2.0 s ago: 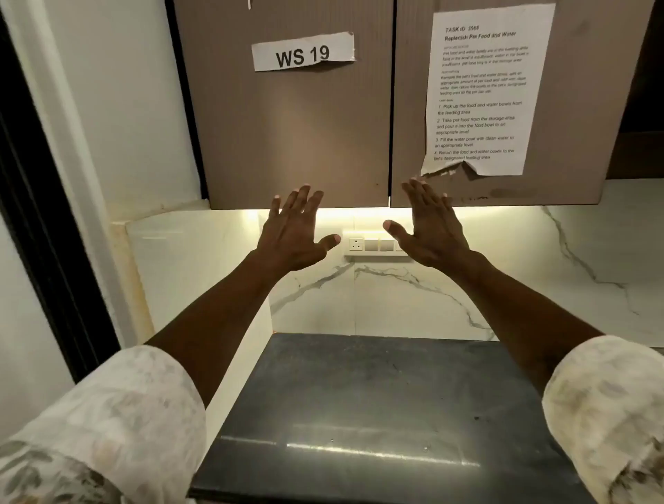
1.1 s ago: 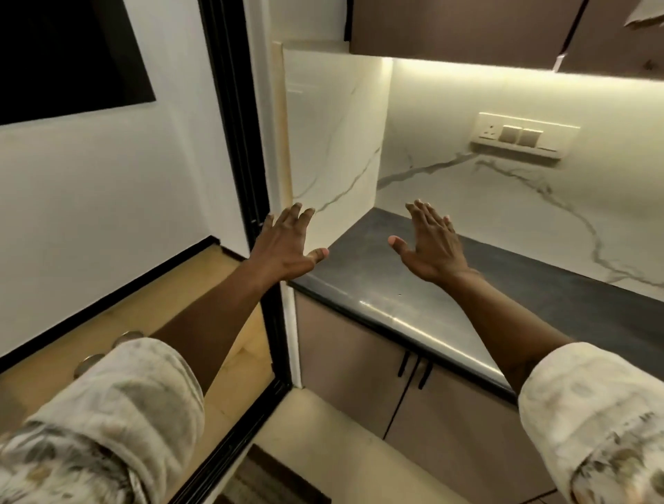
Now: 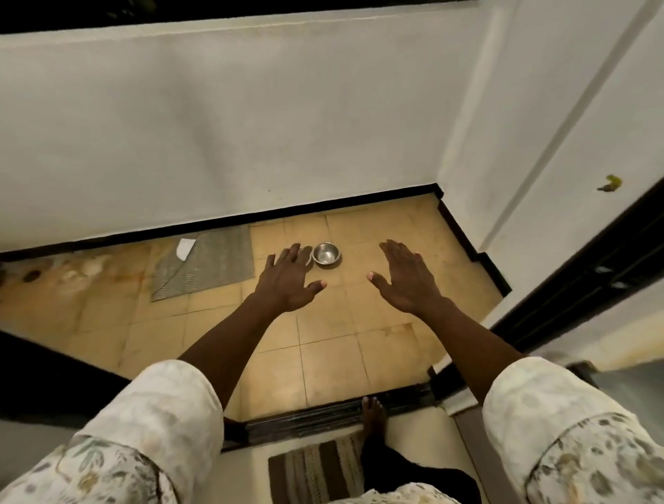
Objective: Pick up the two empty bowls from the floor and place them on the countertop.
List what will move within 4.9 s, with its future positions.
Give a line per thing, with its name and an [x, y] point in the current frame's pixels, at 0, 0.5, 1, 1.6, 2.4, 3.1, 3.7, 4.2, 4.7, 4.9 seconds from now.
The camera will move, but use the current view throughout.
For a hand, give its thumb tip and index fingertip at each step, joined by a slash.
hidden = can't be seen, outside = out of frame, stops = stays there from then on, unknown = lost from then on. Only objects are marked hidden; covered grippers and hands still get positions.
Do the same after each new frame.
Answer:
steel bowl: [302, 259] [302, 259] [302, 259] [302, 259] [297, 257] [307, 193] [359, 197] [374, 264] [393, 350] [413, 399]
steel bowl: [326, 254] [326, 254] [326, 254] [326, 254] [325, 251] [344, 203] [379, 228] [363, 300] [342, 401] [354, 458]
left hand: [324, 281]/[308, 246] [315, 208]/[297, 188] [290, 184]/[277, 175] [294, 217]/[282, 220] [297, 268]/[292, 270] [300, 201]/[296, 202] [339, 196]/[347, 197] [360, 244]/[373, 248] [386, 321]/[397, 332] [409, 363]/[418, 373]
right hand: [372, 272]/[384, 243] [347, 207]/[353, 189] [321, 178]/[327, 167] [323, 210]/[330, 209] [331, 259]/[333, 259] [352, 213]/[355, 219] [369, 244]/[373, 249] [339, 310]/[337, 306] [311, 397]/[313, 397] [321, 444]/[320, 449]

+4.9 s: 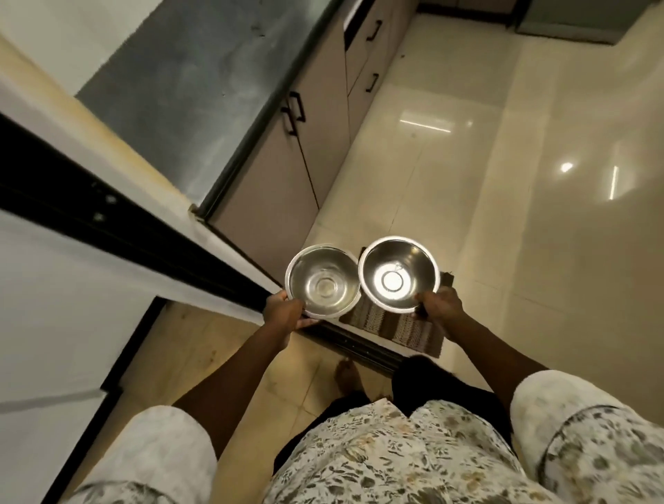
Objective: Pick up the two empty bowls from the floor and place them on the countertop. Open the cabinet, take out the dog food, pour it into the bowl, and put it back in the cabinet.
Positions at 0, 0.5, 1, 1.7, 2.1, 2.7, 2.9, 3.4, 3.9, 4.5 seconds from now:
steel bowl: [324, 282] [352, 198] [351, 125] [312, 70] [278, 50] [228, 57] [222, 56] [222, 58] [213, 53] [213, 53]
steel bowl: [398, 274] [429, 175] [422, 66] outside outside outside outside outside outside outside
left hand: [304, 306]/[303, 296] [343, 215]/[337, 210] [352, 134]/[345, 133] [328, 70]/[320, 71] [300, 49]/[294, 48] [250, 48]/[242, 55] [244, 45]/[236, 55] [244, 42]/[238, 55] [241, 5]/[214, 13] outside
right hand: [418, 300]/[420, 298] [441, 204]/[445, 205] [439, 100]/[440, 95] [379, 20]/[379, 20] outside/[335, 0] outside outside outside/[275, 2] outside outside

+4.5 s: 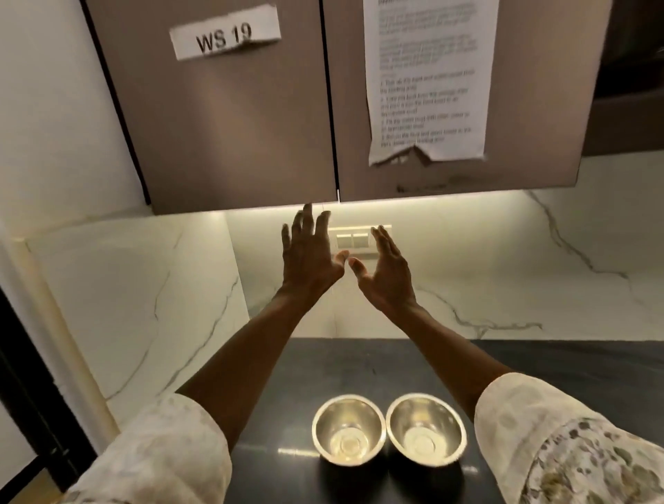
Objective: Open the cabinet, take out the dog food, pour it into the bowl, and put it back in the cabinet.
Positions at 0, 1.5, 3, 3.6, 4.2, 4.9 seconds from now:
brown cabinet door with WS 19 label: [223, 94] [205, 41] outside outside stops
yellow dog food bag: hidden hidden [181, 126] [181, 126] [214, 132] [209, 128]
left hand: [348, 253]/[324, 214] [324, 204]/[328, 159] outside [125, 204]/[88, 151] [200, 153]/[175, 154] [211, 168]/[208, 172]
right hand: [351, 259]/[375, 229] [322, 188]/[328, 157] outside [137, 204]/[153, 165] [228, 155]/[250, 148] [225, 170]/[240, 160]

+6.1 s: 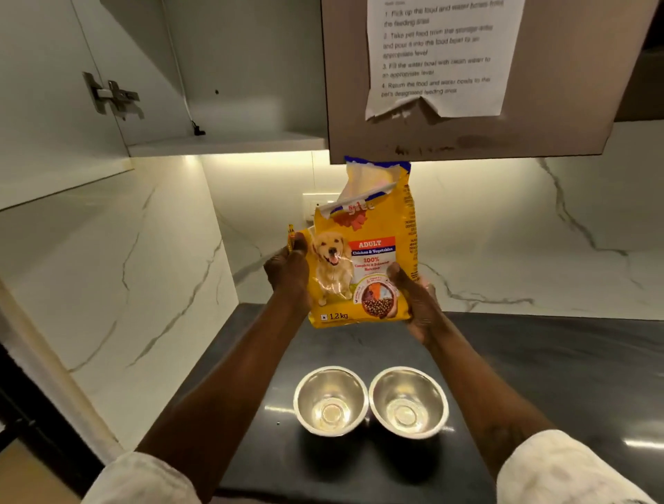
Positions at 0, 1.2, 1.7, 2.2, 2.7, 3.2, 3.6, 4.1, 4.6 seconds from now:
steel bowl: [331, 401] [331, 401] [328, 382] [326, 373] [325, 375] [327, 375] [324, 375] [318, 379] [314, 379]
yellow dog food bag: [358, 251] [411, 320] [394, 333] [373, 337] [376, 339] [373, 340] [371, 336] [370, 334] [368, 331]
left hand: [307, 238]/[312, 252] [304, 378]/[295, 388] [307, 394]/[315, 382] [309, 385]/[312, 373] [310, 387]/[313, 377] [313, 387]/[316, 376] [313, 384]/[316, 375] [309, 391]/[312, 381] [307, 391]/[311, 382]
right hand: [400, 271]/[387, 262] [416, 364]/[417, 343] [406, 376]/[411, 348] [392, 372]/[401, 342] [399, 371]/[402, 340] [398, 367]/[399, 336] [396, 362]/[397, 330] [395, 358]/[396, 326] [395, 353]/[395, 321]

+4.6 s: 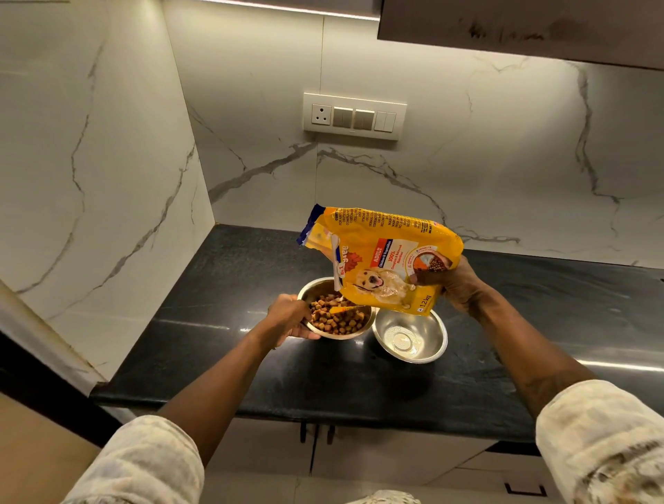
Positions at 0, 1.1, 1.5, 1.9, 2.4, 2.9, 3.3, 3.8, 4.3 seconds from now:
steel bowl: [337, 309] [328, 309] [314, 312] [311, 320] [310, 314] stops
yellow dog food bag: [386, 260] [394, 246] [379, 247] [364, 240] [335, 214] [268, 80] outside outside outside
left hand: [309, 318]/[311, 309] [300, 320]/[303, 310] [288, 332]/[292, 321] [282, 332]/[286, 323] [323, 250]/[315, 242] [250, 150]/[226, 113] outside outside outside
right hand: [412, 284]/[412, 251] [413, 279]/[414, 252] [397, 284]/[398, 263] [377, 279]/[378, 262] [348, 253]/[347, 233] [326, 151]/[329, 128] [261, 3]/outside outside outside

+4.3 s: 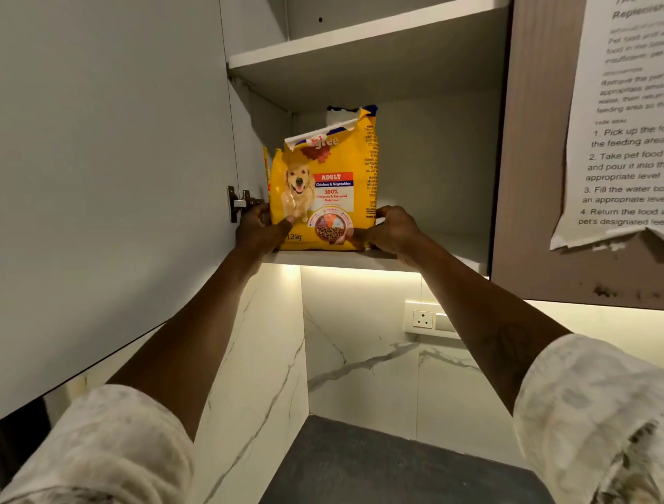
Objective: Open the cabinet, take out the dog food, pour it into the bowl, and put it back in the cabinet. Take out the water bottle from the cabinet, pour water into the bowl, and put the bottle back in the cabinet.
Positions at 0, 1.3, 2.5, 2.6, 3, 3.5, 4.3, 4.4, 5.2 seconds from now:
brown cabinet door with task sheet: [586, 146] outside outside outside outside outside outside stops
left hand: [293, 217]/[274, 206] [539, 241]/[499, 224] outside outside unknown
right hand: [346, 234]/[362, 221] [598, 264]/[615, 229] outside unknown

